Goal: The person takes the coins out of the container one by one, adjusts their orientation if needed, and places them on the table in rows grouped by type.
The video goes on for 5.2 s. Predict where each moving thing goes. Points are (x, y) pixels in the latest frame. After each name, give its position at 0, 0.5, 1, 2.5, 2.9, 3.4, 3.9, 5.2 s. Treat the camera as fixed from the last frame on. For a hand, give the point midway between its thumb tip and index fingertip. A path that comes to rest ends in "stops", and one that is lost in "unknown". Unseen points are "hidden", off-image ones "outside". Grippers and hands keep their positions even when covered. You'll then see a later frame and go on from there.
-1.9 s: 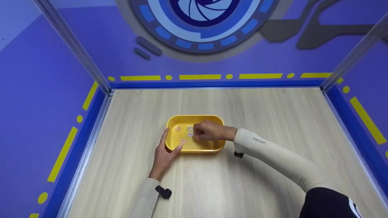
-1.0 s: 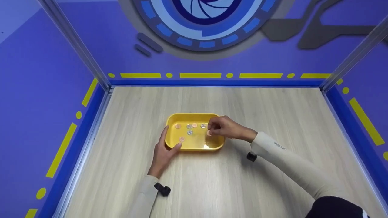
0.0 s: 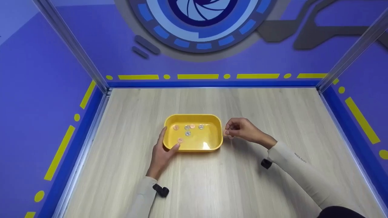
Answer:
copper coin: (226, 133) (234, 136) (236, 139) hidden hidden hidden hidden hidden
right hand: (227, 135) (236, 138) (238, 141) (235, 136) (226, 132) (213, 126) (204, 129) (191, 135)

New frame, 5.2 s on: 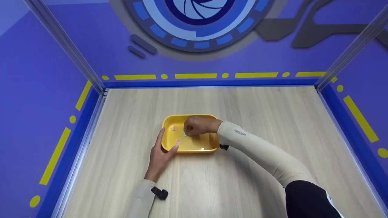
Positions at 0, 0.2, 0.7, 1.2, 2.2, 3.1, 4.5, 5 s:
small silver coin: (186, 134) (186, 134) (186, 135) (188, 136) (198, 135) (221, 131) (242, 133) (241, 133)
right hand: (189, 136) (188, 136) (188, 138) (189, 138) (201, 136) (224, 132) (246, 135) (245, 134)

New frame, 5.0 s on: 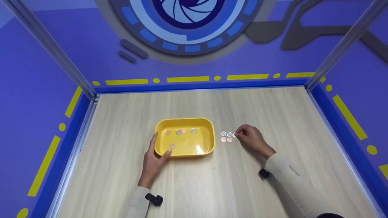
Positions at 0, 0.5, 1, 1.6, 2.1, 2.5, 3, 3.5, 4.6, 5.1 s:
silver coin: (193, 130) (193, 130) (193, 130) (193, 130) (193, 130) (193, 130) (193, 130) (193, 130) (190, 135) (190, 137)
right hand: (239, 136) (238, 136) (241, 132) (231, 129) (220, 128) (208, 129) (199, 132) (197, 133) (192, 137) (192, 139)

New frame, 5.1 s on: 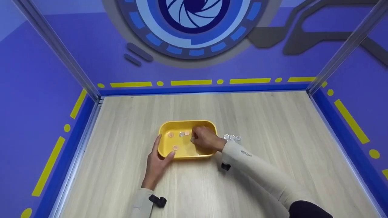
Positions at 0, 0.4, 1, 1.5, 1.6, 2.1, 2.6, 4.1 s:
silver coin: (193, 140) (194, 141) (196, 142) (202, 140) (204, 139) (212, 138) (224, 139) (244, 138)
right hand: (195, 142) (194, 145) (199, 143) (205, 142) (206, 141) (215, 140) (226, 141) (247, 140)

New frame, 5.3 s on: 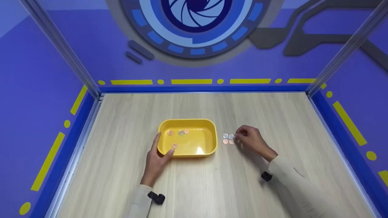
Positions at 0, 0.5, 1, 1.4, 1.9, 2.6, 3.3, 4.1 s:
right hand: (238, 137) (227, 136) (221, 135) (211, 134) (198, 138) (190, 137) (184, 137) (181, 145)

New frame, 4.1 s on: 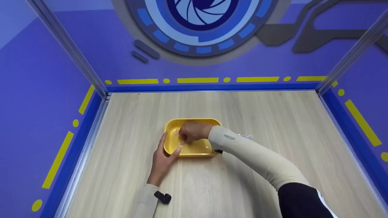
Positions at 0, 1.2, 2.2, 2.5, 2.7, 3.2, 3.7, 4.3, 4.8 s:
silver coin: hidden hidden (205, 139) (216, 136) (223, 135) (238, 135) (250, 138) (255, 140) (255, 140)
right hand: (187, 144) (184, 144) (207, 141) (218, 138) (225, 136) (240, 137) (253, 140) (258, 141) (258, 141)

